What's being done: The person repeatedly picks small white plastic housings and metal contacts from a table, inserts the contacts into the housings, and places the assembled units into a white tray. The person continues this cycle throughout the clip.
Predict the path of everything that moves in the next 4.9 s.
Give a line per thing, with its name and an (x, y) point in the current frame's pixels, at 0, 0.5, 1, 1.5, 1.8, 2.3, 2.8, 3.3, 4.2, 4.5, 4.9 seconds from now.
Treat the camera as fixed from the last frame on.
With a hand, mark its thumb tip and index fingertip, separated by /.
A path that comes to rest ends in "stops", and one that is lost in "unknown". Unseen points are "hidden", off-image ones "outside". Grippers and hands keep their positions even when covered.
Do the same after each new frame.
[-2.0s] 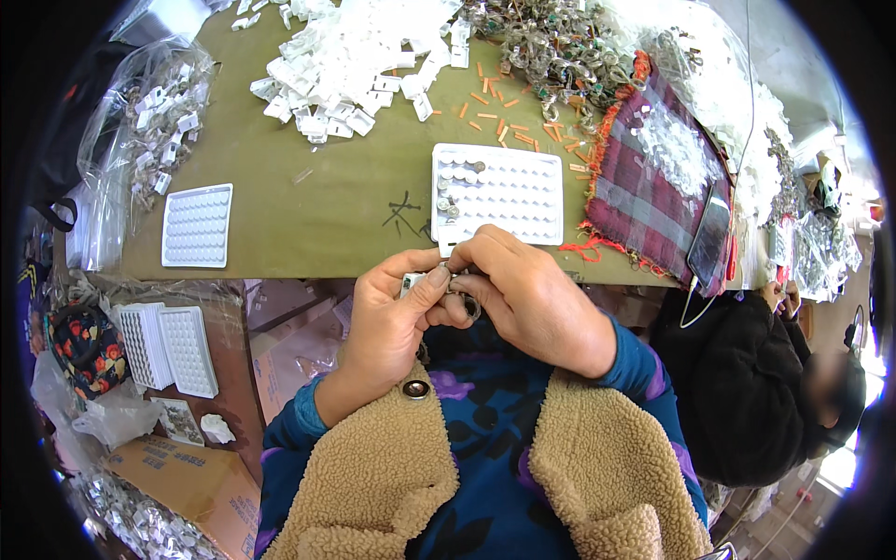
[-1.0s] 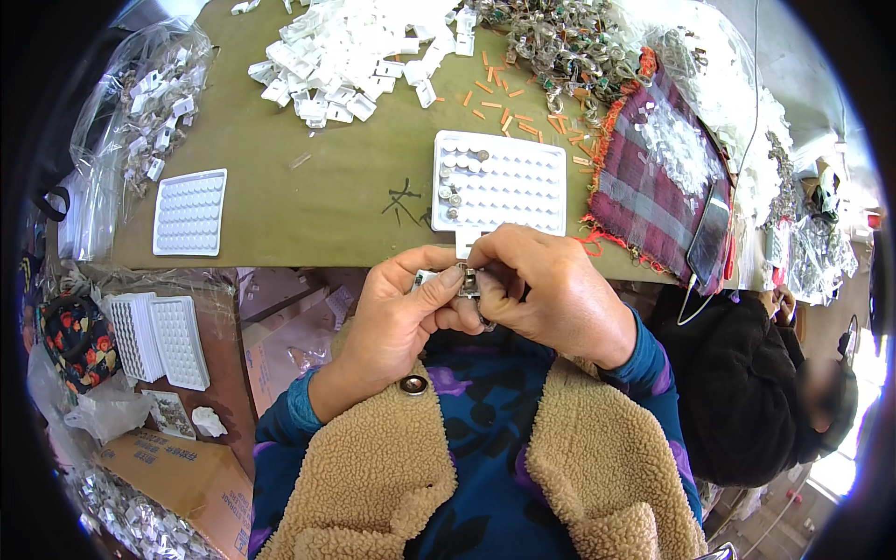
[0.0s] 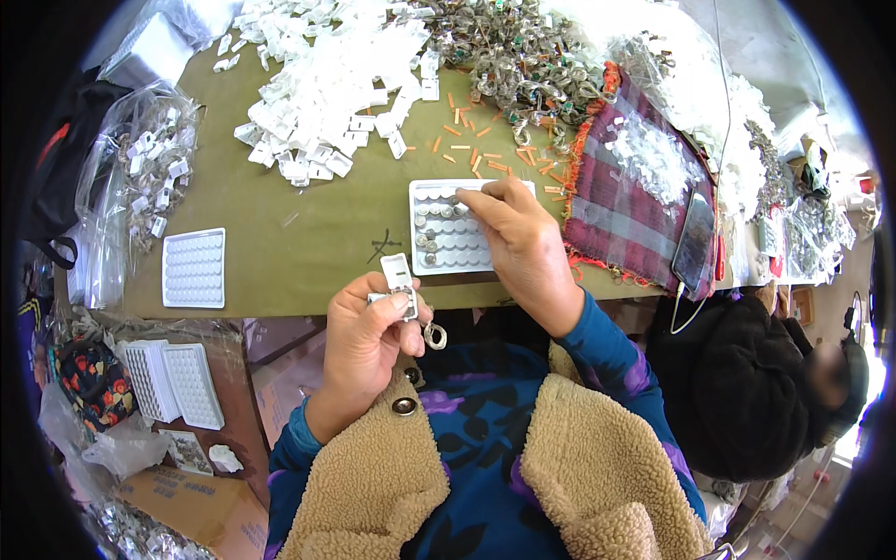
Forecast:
white plastic housing with coiled wire: (400, 284) (415, 278) (434, 303) (419, 292) (397, 282) (438, 308) (469, 303) (477, 306) (458, 325) (473, 331) (500, 337)
silver button cell: (459, 197) (458, 253) (434, 309) hidden hidden hidden hidden hidden hidden hidden hidden
left hand: (396, 297)/(413, 282) (396, 290)/(417, 276) (421, 312)/(435, 300) (411, 308)/(423, 295) (396, 302)/(405, 288) (443, 326)/(448, 318) (467, 323)/(462, 298) (466, 322)/(469, 313) (437, 322)/(459, 312) (454, 321)/(468, 322) (485, 327)/(499, 316)
right hand: (484, 218)/(464, 196) (466, 261)/(461, 250) (452, 324)/(436, 302) (443, 326)/(428, 305) (449, 345)/(425, 291) (439, 308)/(444, 298) (464, 306)/(472, 299) (471, 308)/(481, 304) (467, 343)/(473, 334) (479, 345)/(498, 343) (607, 247)/(610, 240)

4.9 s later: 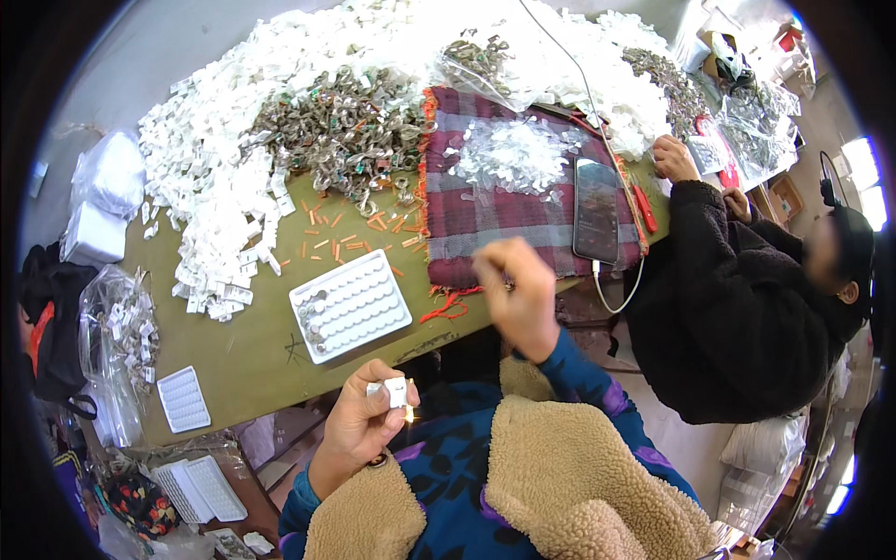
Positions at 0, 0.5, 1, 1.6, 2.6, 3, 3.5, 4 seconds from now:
white plastic housing with coiled wire: (396, 392) (410, 382) (364, 383) (368, 376) hidden hidden hidden hidden
white hinged plastic housing: hidden hidden hidden hidden hidden hidden (259, 253) (265, 339)
left hand: (376, 389)/(393, 374) (398, 376)/(408, 368) (348, 382)/(361, 361) (355, 378)/(366, 360) (136, 297)/(124, 293) (279, 266)/(281, 254) (263, 260)/(265, 259) (270, 348)/(270, 331)
right hand: (479, 271)/(476, 264) (486, 201)/(489, 197) (378, 375)/(374, 369) (382, 367)/(375, 362) (404, 344)/(397, 336) (406, 343)/(399, 335) (408, 301)/(403, 291) (300, 193)/(293, 195)

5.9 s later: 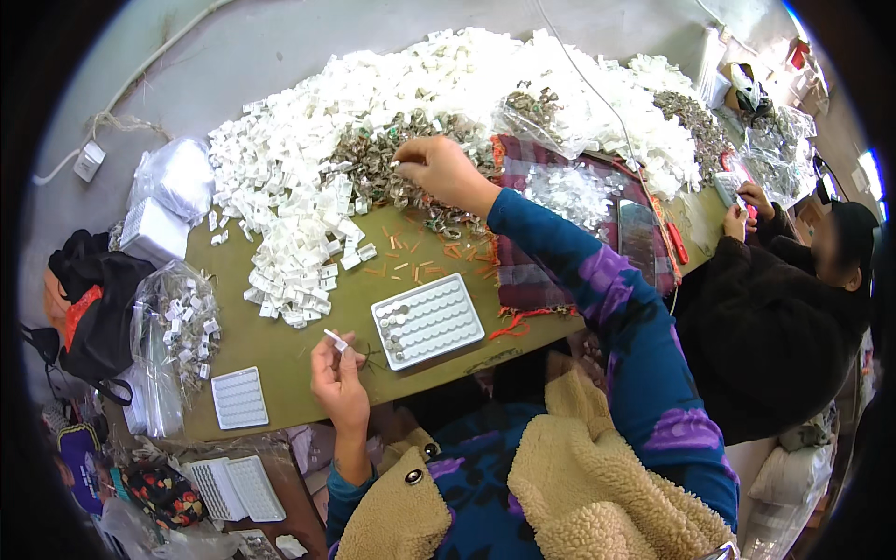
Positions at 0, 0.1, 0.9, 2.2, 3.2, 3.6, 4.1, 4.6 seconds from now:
white hinged plastic housing: (337, 340) (337, 341) (343, 340) (416, 162) (364, 222) (376, 269) (430, 349) (438, 357)
coiled wire with green contact board: hidden hidden hidden (436, 172) (435, 161) (441, 191) (482, 356) (455, 365)
left hand: (346, 350)/(336, 333) (347, 350)/(337, 334) (351, 350)/(340, 334) (416, 173)/(421, 163) (357, 221)/(368, 213) (369, 274)/(379, 260) (429, 358)/(428, 333) (436, 365)/(443, 349)
right hand: (405, 170)/(402, 159) (399, 182)/(392, 168) (467, 213)/(460, 206) (444, 171)/(431, 166) (437, 147)/(433, 150) (440, 180)/(436, 187) (473, 340)/(470, 342) (459, 363)/(457, 363)

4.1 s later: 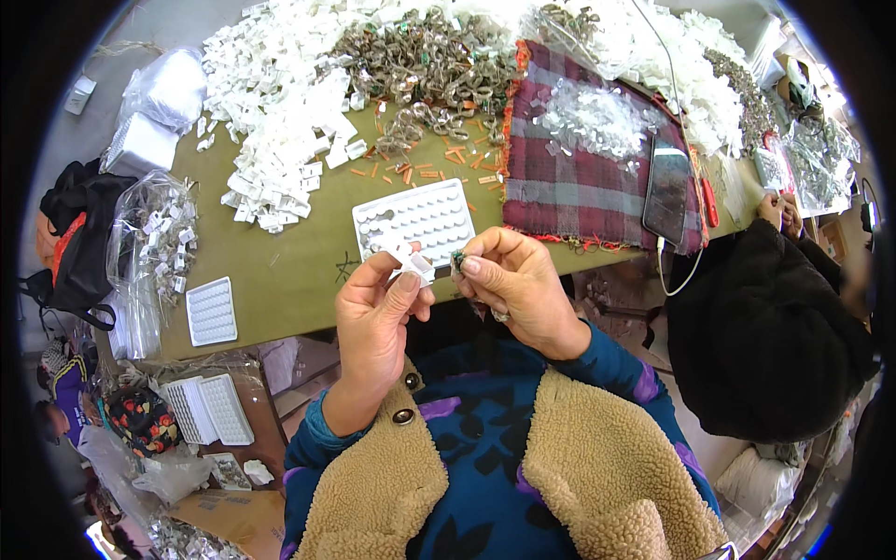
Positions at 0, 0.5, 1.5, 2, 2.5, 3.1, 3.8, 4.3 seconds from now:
white hinged plastic housing: (412, 265) (422, 275) (416, 279) (404, 285) (419, 300) (427, 284) (432, 289) (435, 299)
coiled wire with green contact board: (473, 280) (439, 287) (437, 285) (490, 300) (498, 311) (497, 308) (491, 302) hidden
left hand: (409, 275)/(413, 245) (417, 284)/(428, 267) (416, 291)/(425, 274) (430, 297)/(409, 276) (446, 311)/(422, 289) (414, 290)/(434, 272) (411, 295)/(439, 272) (435, 323)/(441, 301)
right hand: (464, 259)/(462, 262) (444, 285)/(443, 285) (450, 321)/(441, 295) (464, 301)/(467, 289) (465, 305)/(472, 296) (458, 310)/(462, 307) (469, 302)/(467, 294) (449, 313)/(450, 302)

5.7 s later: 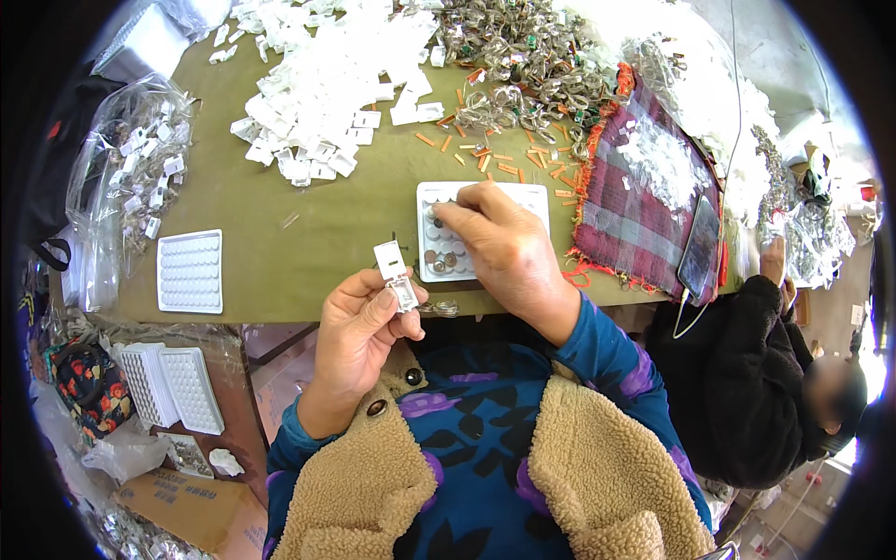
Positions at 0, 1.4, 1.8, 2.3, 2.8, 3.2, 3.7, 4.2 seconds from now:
white hinged plastic housing: (398, 277) (403, 294) (402, 292) (448, 302) (452, 307) (434, 318) (476, 336) (528, 333)
coiled wire with green contact board: (441, 307) (445, 327) (444, 327) (461, 336) (466, 341) (470, 345) (502, 376) hidden
silver button cell: hidden (463, 263) (447, 261) (449, 316) hidden hidden hidden hidden
left hand: (383, 291)/(404, 270) (404, 307)/(416, 287) (403, 304)/(413, 282) (430, 319)/(452, 299) (438, 320)/(457, 307) (439, 330)/(448, 312) (453, 323)/(477, 321) (509, 305)/(520, 320)
right hand: (464, 233)/(446, 210) (475, 279)/(474, 255) (465, 272)/(457, 253) (465, 324)/(466, 315) (468, 348)/(452, 329) (481, 333)/(469, 312) (482, 353)/(487, 331) (527, 341)/(549, 334)

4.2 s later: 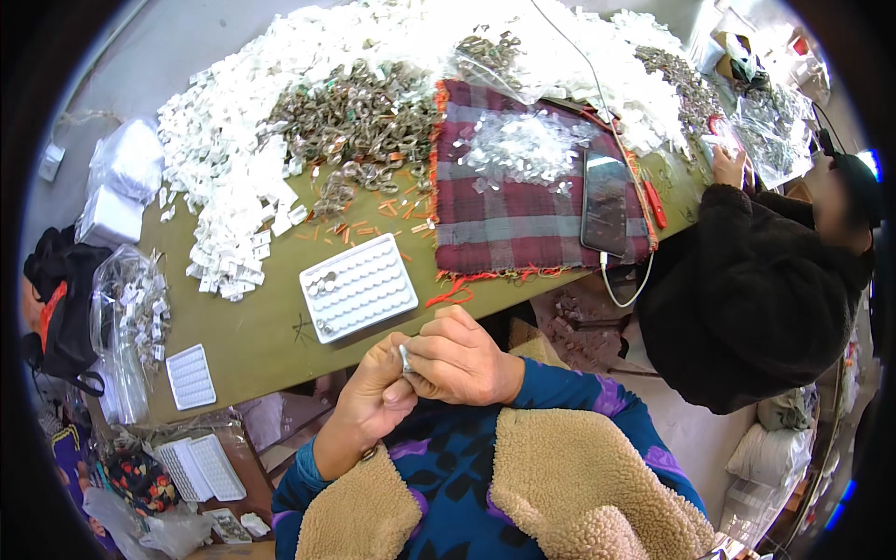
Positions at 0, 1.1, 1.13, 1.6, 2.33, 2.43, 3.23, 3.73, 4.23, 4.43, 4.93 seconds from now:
white hinged plastic housing: (406, 358) (403, 339) (406, 336) (442, 299) (484, 330) (485, 335) (433, 338) (387, 384) (369, 365) (378, 356) (395, 357)
coiled wire with green contact board: hidden (426, 370) (430, 368) (461, 335) hidden hidden hidden hidden hidden hidden hidden
small clear plastic tab: hidden hidden hidden hidden hidden (466, 180) (455, 263) (396, 370) (371, 360) hidden hidden
left hand: (382, 341)/(405, 350) (378, 324)/(400, 326) (380, 322)/(402, 326) (414, 284)/(437, 295) (476, 320)/(481, 321) (480, 326)/(482, 326) (414, 337)/(429, 319) (366, 382)/(381, 361) (358, 366)/(369, 345) (361, 355)/(375, 336) (389, 359)/(393, 340)
right hand: (407, 366)/(411, 354) (482, 238)/(485, 234) (479, 240)/(482, 236) (474, 247)/(475, 242) (478, 196)/(475, 185) (476, 199)/(471, 184) (467, 261)/(463, 255) (401, 369)/(395, 366) (386, 362)/(375, 358) (394, 354)/(384, 334) (410, 348)/(406, 344)

